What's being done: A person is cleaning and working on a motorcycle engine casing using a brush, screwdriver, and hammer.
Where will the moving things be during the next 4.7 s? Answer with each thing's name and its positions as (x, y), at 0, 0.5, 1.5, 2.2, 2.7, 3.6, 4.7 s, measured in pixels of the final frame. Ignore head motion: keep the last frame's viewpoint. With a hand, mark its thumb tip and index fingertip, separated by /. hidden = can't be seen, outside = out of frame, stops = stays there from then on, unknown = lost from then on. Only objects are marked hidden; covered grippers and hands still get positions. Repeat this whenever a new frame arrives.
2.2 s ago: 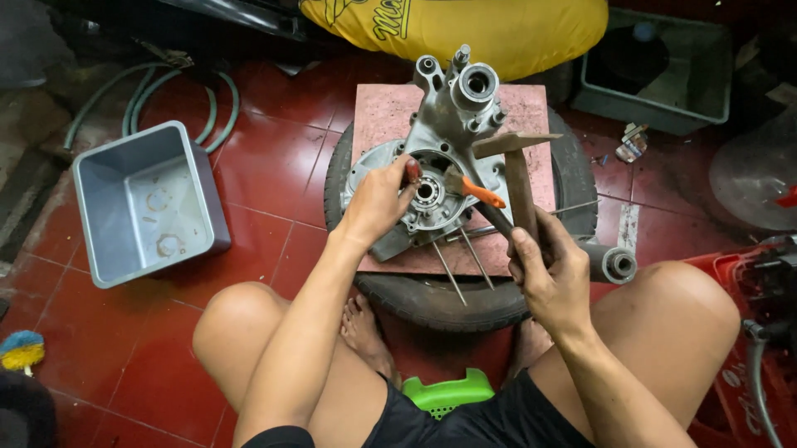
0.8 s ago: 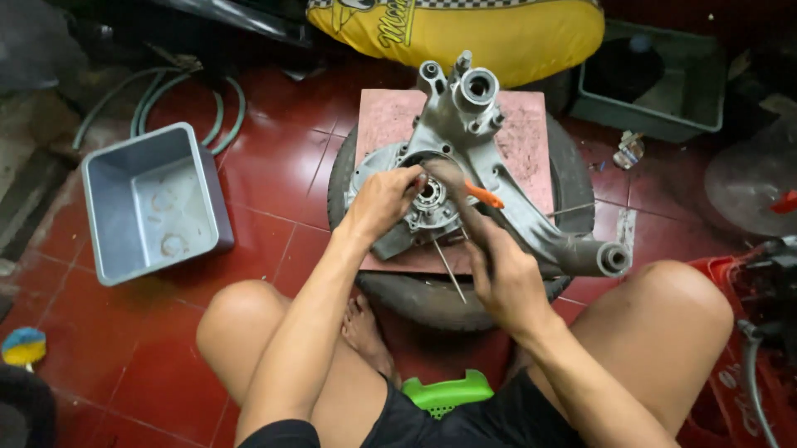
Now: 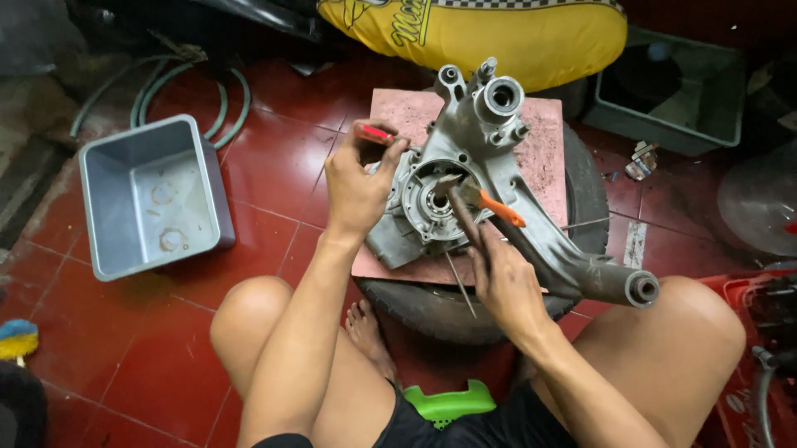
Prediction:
hammer with wooden handle: (468, 227) (477, 212) (452, 323) (477, 330) stops
red-handled screwdriver: (384, 138) (398, 146) (438, 175) (431, 173) (396, 139) (448, 123) (457, 142)
orange-handled brush: (493, 205) (493, 205) (493, 205) (493, 205) (499, 171) (477, 203) (457, 219)
left hand: (404, 143)/(394, 133) (416, 151)/(405, 139) (439, 186)/(443, 172) (437, 184)/(436, 174) (416, 144)/(406, 144) (433, 142)/(440, 127) (433, 153)/(440, 143)
right hand: (468, 252)/(478, 229) (482, 245)/(490, 223) (460, 331)/(461, 322) (500, 270)/(506, 262) (485, 177)/(527, 154) (484, 197)/(478, 213) (446, 236)/(447, 223)

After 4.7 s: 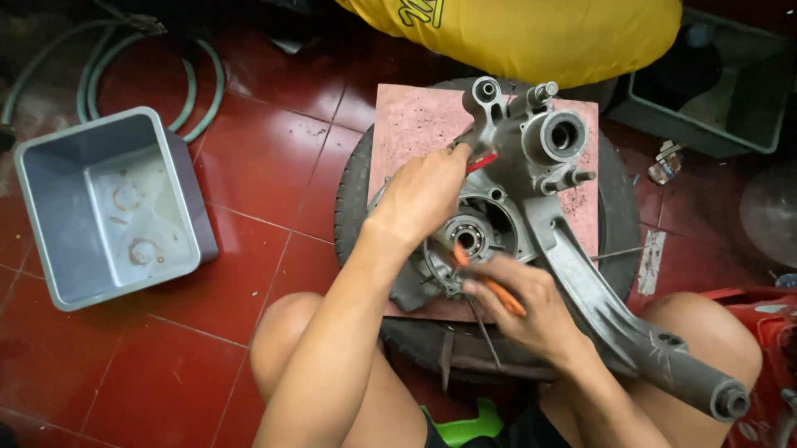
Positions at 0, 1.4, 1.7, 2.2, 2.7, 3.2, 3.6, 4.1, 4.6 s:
red-handled screwdriver: (476, 165) (490, 165) (491, 167) (495, 165) (482, 134) (450, 84) (443, 105) (443, 105) (457, 112)
orange-handled brush: (483, 276) (486, 281) (463, 292) (498, 231) (663, 167) (581, 93) (572, 59) (535, 126) (530, 123)
left hand: (446, 177)/(455, 164) (457, 167)/(467, 171) (460, 168)/(467, 173) (461, 171)/(466, 174) (469, 159)/(470, 141) (457, 94)/(461, 77) (460, 107)/(451, 101) (456, 106)/(462, 81) (468, 119)/(476, 87)
right hand: (466, 287)/(466, 271) (469, 288)/(470, 285) (450, 293)/(455, 298) (476, 264)/(491, 268) (632, 188)/(654, 164) (537, 119)/(544, 96) (562, 71)/(539, 38) (539, 129)/(523, 101) (555, 130)/(536, 102)

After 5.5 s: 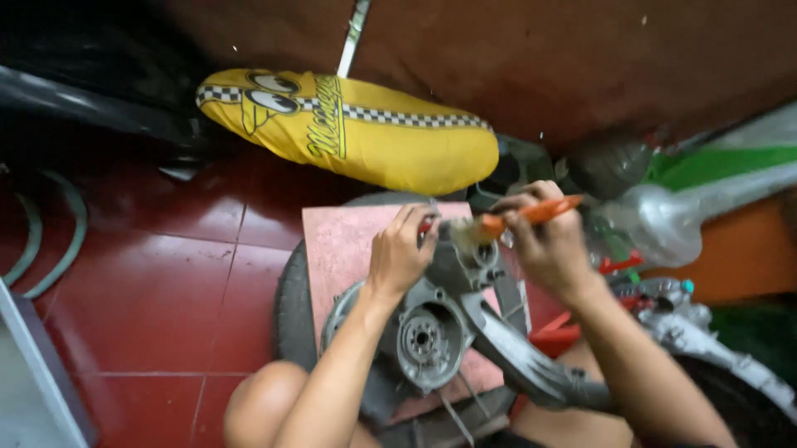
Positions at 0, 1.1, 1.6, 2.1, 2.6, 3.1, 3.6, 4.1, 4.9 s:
red-handled screwdriver: (425, 227) (453, 274) (473, 267) (500, 274) (532, 334) hidden hidden hidden (419, 285)
orange-handled brush: (517, 218) (544, 284) (518, 294) (574, 326) (538, 306) (520, 379) (469, 344) (458, 328) (446, 329)
left hand: (440, 223)/(437, 216) (476, 260)/(479, 224) (489, 258)/(484, 223) (515, 272)/(513, 268) (543, 330)/(535, 302) (481, 295)/(489, 278) (429, 274)/(431, 256) (431, 258)/(427, 246) (427, 294)/(425, 275)
right hand: (508, 214)/(498, 216) (542, 296)/(537, 289) (516, 309)/(515, 301) (567, 338)/(560, 336) (537, 321)/(521, 308) (535, 424)/(525, 402) (457, 356)/(456, 340) (441, 324)/(435, 311) (431, 329)/(419, 327)

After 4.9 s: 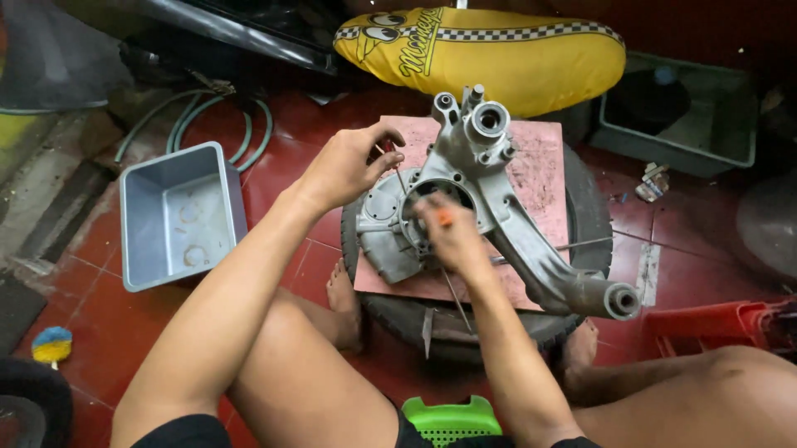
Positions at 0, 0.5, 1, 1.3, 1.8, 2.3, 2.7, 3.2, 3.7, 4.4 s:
red-handled screwdriver: (387, 152) (399, 177) (407, 177) (403, 176) (395, 177) (397, 179) (396, 174) (397, 175) (398, 174) (392, 193)
left hand: (394, 161)/(397, 145) (410, 185)/(407, 173) (410, 191)/(404, 174) (407, 188)/(406, 173) (400, 189)/(398, 175) (404, 191)/(400, 176) (408, 185)/(401, 170) (406, 186)/(403, 170) (405, 187)/(401, 172) (395, 207)/(390, 195)
right hand: (416, 207)/(416, 211) (418, 216)/(415, 215) (416, 217)/(411, 214) (421, 231)/(415, 228) (432, 219)/(434, 201) (437, 224)/(435, 207) (416, 219)/(421, 219) (431, 216)/(430, 215) (420, 230)/(423, 227) (422, 225)/(431, 221)

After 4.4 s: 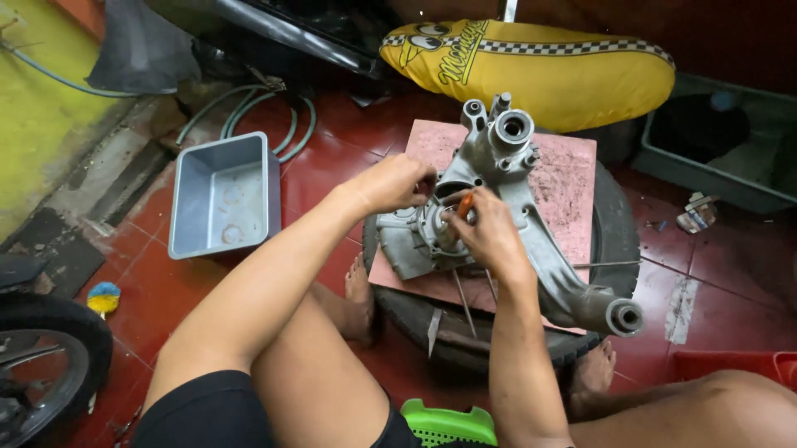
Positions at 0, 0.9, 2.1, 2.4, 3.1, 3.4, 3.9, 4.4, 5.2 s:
red-handled screwdriver: (423, 188) (428, 193) (427, 171) (437, 151) (498, 56) (514, 60) (520, 85) (521, 99) (524, 122)
orange-handled brush: (461, 212) (487, 195) (467, 203) (466, 208) (637, 117) (676, 61) (522, 222) (511, 255) (511, 255)
left hand: (424, 201)/(421, 190) (434, 204)/(439, 193) (435, 182)/(430, 174) (454, 159)/(438, 147) (503, 61)/(529, 62) (529, 62)/(538, 49) (534, 95)/(531, 83) (542, 149)/(542, 148) (528, 133)/(524, 122)
right hand: (445, 220)/(455, 217) (482, 182)/(473, 174) (457, 201)/(452, 195) (457, 216)/(458, 216) (581, 145)/(572, 101) (659, 25)/(637, 46) (507, 214)/(513, 202) (501, 360)/(499, 339) (484, 386)/(468, 350)

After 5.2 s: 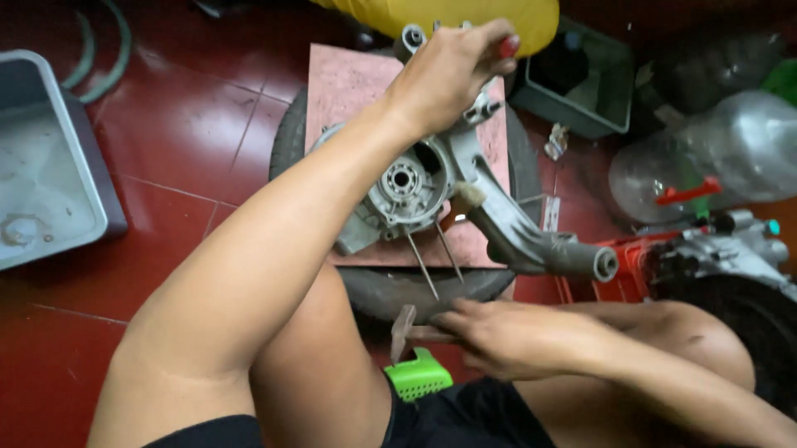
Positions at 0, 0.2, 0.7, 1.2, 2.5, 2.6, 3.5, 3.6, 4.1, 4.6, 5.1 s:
hammer with wooden handle: (442, 333) (685, 213) (605, 44) (608, 43) (590, 39) (584, 44) (681, 6) (675, 3) (607, 34) (582, 51) (597, 39)
red-handled screwdriver: (507, 50) (501, 43) (501, 30) (497, 36) (509, 29) (501, 32) (498, 16) (498, 25) (501, 34) stops
left hand: (511, 65)/(508, 50) (508, 58)/(511, 40) (515, 46)/(514, 26) (518, 47)/(516, 38) (523, 45)/(517, 28) (520, 40)/(506, 37) (515, 32)/(500, 29) (514, 38)/(501, 34) (511, 49)/(503, 44) stops
right hand: (473, 356)/(443, 322) (665, 251)/(629, 197) (598, 68)/(603, 30) (595, 57)/(607, 28) (580, 67)/(588, 44) (579, 71)/(582, 51) (664, 22)/(642, 27) (657, 24)/(638, 24) (594, 57)/(589, 54) (570, 79)/(572, 75) (587, 67)/(584, 69)

